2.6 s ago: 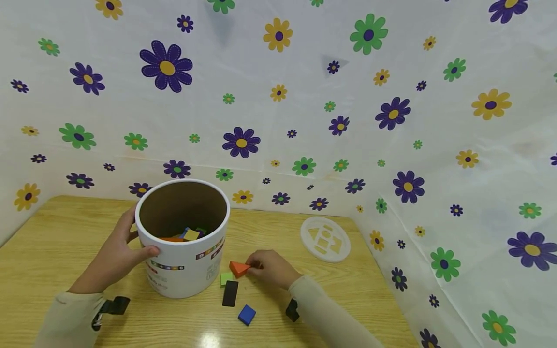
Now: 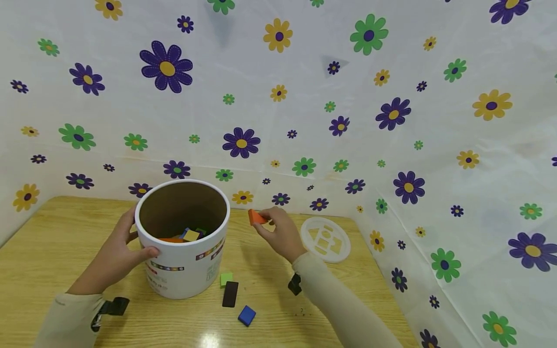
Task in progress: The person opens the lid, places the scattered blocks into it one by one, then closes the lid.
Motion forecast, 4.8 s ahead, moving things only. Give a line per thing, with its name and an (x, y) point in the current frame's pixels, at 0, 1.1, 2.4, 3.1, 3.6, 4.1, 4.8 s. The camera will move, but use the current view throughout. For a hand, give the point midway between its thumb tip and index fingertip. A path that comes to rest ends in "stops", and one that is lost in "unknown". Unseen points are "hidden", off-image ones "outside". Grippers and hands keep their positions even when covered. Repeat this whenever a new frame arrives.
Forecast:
orange triangular block: (256, 217) (226, 197) hidden hidden hidden hidden hidden
right hand: (258, 219) (231, 199) (228, 207) (258, 247) (241, 271) (237, 273) (235, 274)

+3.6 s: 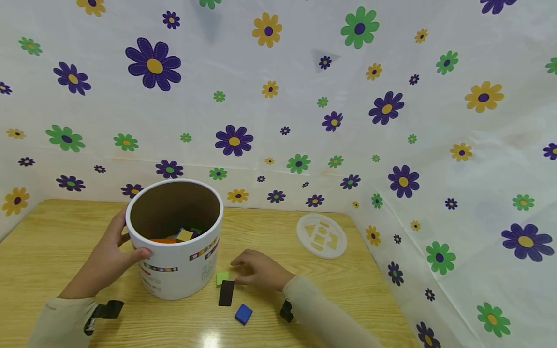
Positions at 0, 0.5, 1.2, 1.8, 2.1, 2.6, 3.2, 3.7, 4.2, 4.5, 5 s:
light green square block: (222, 277) (222, 277) (222, 278) (223, 277) (228, 270) (236, 260) (240, 247) (243, 226) (239, 207) (237, 200) (223, 197)
right hand: (236, 270) (232, 272) (231, 273) (232, 274) (236, 268) (243, 259) (247, 246) (250, 227) (247, 209) (244, 203) (232, 200)

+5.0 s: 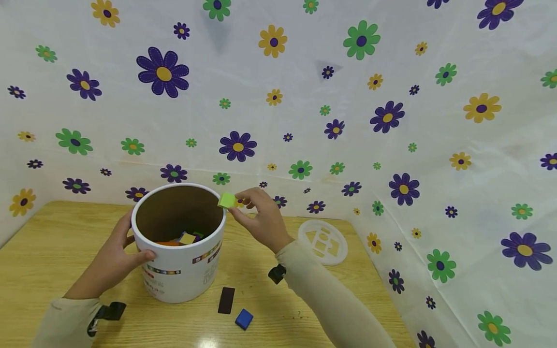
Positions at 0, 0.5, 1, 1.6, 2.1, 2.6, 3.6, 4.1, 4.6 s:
light green square block: (227, 201) (212, 205) (207, 207) (212, 214) hidden hidden hidden hidden hidden
dark brown rectangular block: (226, 300) (226, 300) (226, 300) (226, 300) (226, 300) (226, 300) (228, 296) (246, 275) (253, 266)
right hand: (236, 204) (222, 208) (218, 211) (220, 212) (225, 213) (241, 257) (231, 287) (249, 269) (260, 258)

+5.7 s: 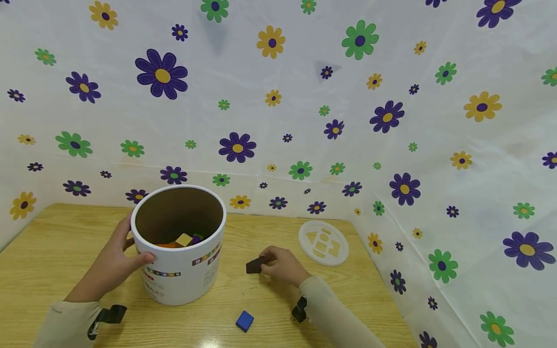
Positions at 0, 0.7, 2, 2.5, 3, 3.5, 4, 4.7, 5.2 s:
dark brown rectangular block: (255, 266) (253, 266) (255, 266) (255, 257) (255, 223) (244, 201) (213, 206) (194, 211) (193, 212)
right hand: (261, 260) (260, 261) (261, 261) (262, 251) (264, 222) (253, 204) (224, 206) (208, 213) (207, 212)

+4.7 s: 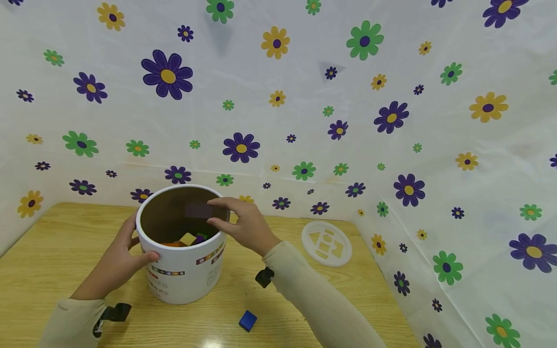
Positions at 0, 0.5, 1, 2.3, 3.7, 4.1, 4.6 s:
blue square block: (248, 320) (248, 320) (248, 320) (248, 320) (258, 289) (269, 272) (275, 258)
right hand: (212, 212) (211, 212) (236, 219) (252, 311) (262, 283) (272, 267) (278, 254)

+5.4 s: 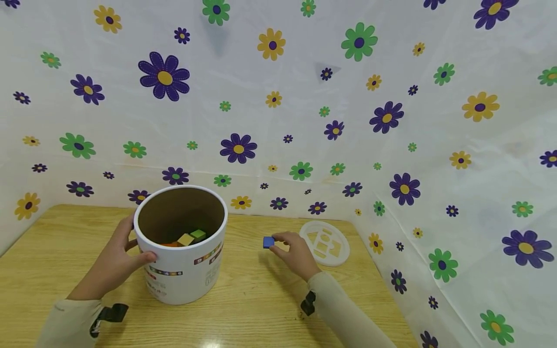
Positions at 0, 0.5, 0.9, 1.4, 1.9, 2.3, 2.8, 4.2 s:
blue square block: (269, 242) (263, 233) (257, 221) (247, 215) (241, 205) (227, 199) (208, 203) hidden
right hand: (272, 240) (268, 231) (262, 220) (251, 215) (245, 205) (232, 201) (215, 204) (295, 235)

